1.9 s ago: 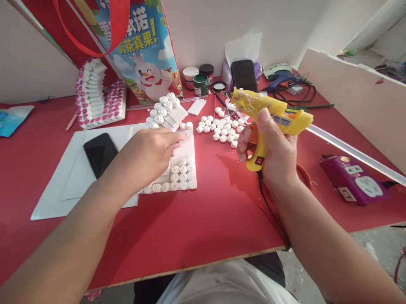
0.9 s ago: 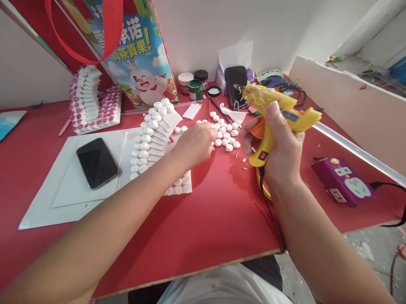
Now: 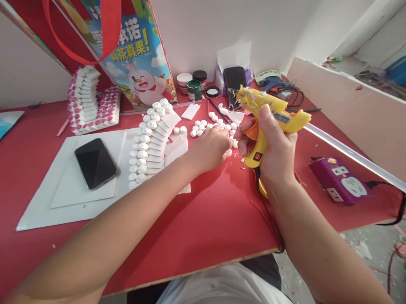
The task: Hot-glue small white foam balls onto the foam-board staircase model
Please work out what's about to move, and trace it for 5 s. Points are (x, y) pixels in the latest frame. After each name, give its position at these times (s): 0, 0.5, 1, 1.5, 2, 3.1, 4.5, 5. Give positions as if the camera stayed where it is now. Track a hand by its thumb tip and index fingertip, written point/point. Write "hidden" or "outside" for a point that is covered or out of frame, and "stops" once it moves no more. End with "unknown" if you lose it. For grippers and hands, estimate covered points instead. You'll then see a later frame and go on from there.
yellow hot glue gun: (269, 112) (244, 128) (221, 143) (221, 142) (222, 145) (217, 148) (217, 147) (231, 134)
small white foam ball: hidden (178, 142) (168, 147) (165, 141) (170, 145) (171, 145) (170, 143) (158, 147)
left hand: (225, 150)/(224, 155) (182, 150)/(179, 137) (171, 145)/(172, 141) (165, 143)/(165, 133) (172, 147)/(171, 140) (173, 146)/(173, 139) (173, 146)/(170, 139) (160, 151)/(157, 142)
right hand: (260, 106)/(247, 116) (230, 122)/(227, 137) (206, 142)/(208, 157) (207, 142)/(209, 159) (206, 149)/(215, 169) (198, 154)/(217, 174) (198, 153)/(216, 171) (218, 130)/(222, 154)

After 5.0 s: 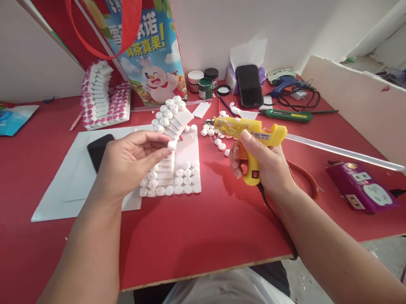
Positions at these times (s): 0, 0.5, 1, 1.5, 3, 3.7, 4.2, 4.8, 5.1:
yellow hot glue gun: (251, 135) (252, 134) (253, 135) (251, 135) (250, 135) (259, 131) (277, 123) (282, 119) (281, 120)
left hand: (174, 150)/(171, 140) (180, 165)/(184, 170) (174, 163)/(183, 166) (175, 162)/(180, 169) (184, 162)/(186, 172) (182, 160)/(188, 167) (178, 167)/(202, 169) (188, 161)/(209, 161) unknown
right hand: (238, 130)/(239, 155) (239, 130)/(240, 153) (241, 130)/(240, 152) (239, 130)/(236, 147) (238, 132)/(236, 151) (246, 124)/(245, 150) (264, 113)/(248, 133) (268, 111)/(261, 135) (270, 111)/(263, 137)

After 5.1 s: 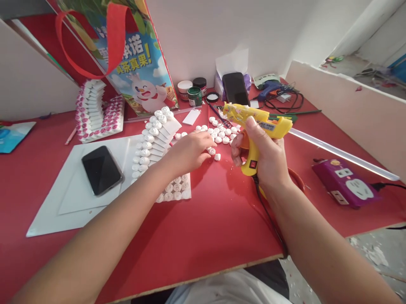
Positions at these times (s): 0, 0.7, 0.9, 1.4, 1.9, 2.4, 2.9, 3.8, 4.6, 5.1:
yellow hot glue gun: (256, 124) (247, 128) (228, 141) (218, 151) (217, 153) (216, 153) (216, 152) (224, 144) (231, 140) (233, 139)
small white foam ball: (203, 151) (175, 149) (169, 150) (170, 151) (172, 152) (173, 152) (172, 152) (177, 156) hidden hidden
right hand: (245, 117)/(242, 141) (235, 122)/(234, 143) (219, 140)/(218, 158) (204, 156)/(211, 174) (199, 159)/(215, 179) (198, 159)/(215, 178) (198, 159)/(214, 176) (207, 146)/(221, 171) (216, 139)/(222, 160) (217, 138)/(216, 148)

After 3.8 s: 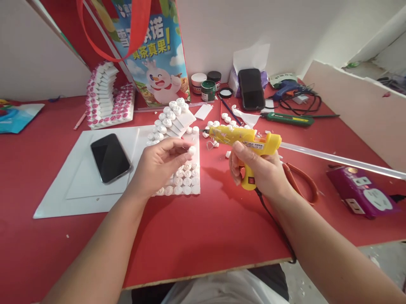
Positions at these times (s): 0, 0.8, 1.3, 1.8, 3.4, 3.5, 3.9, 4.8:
yellow hot glue gun: (247, 142) (255, 138) (257, 138) (257, 137) (263, 133) (272, 128) (298, 119) (273, 132)
small white foam ball: (192, 150) hidden hidden hidden hidden (200, 161) (200, 161) hidden
small white foam ball: (228, 155) (228, 155) (228, 155) (228, 155) (228, 155) (228, 155) (228, 155) (195, 143)
left hand: (194, 154)/(192, 147) (190, 157)/(198, 163) (192, 157)/(204, 162) unknown
right hand: (230, 142)/(240, 170) (239, 136)/(242, 158) (241, 135)/(236, 146) (242, 134)/(237, 147) (248, 129)/(250, 153) (259, 123)/(257, 145) (292, 112)/(266, 118) (262, 127)/(251, 150)

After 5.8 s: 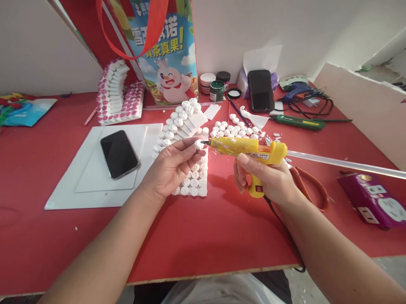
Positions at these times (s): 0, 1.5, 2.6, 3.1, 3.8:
yellow hot glue gun: (253, 152) (251, 152) (261, 144) stops
small white foam ball: (199, 144) (198, 142) (199, 158) stops
left hand: (199, 147)/(197, 139) (199, 146)/(197, 138) (194, 159)/(200, 158) (187, 158)/(201, 156) (186, 159)/(201, 161)
right hand: (235, 155)/(244, 181) (234, 155)/(243, 180) (243, 142)/(253, 171) stops

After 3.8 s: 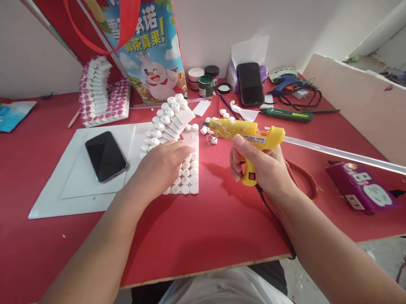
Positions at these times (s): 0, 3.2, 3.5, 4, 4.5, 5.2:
yellow hot glue gun: (249, 136) (259, 129) (267, 124) (266, 124) (311, 107) (301, 110)
right hand: (230, 135)/(240, 164) (242, 127)/(246, 152) (250, 120)/(252, 141) (250, 119)/(251, 141) (300, 95)/(290, 106) (287, 102)/(275, 120)

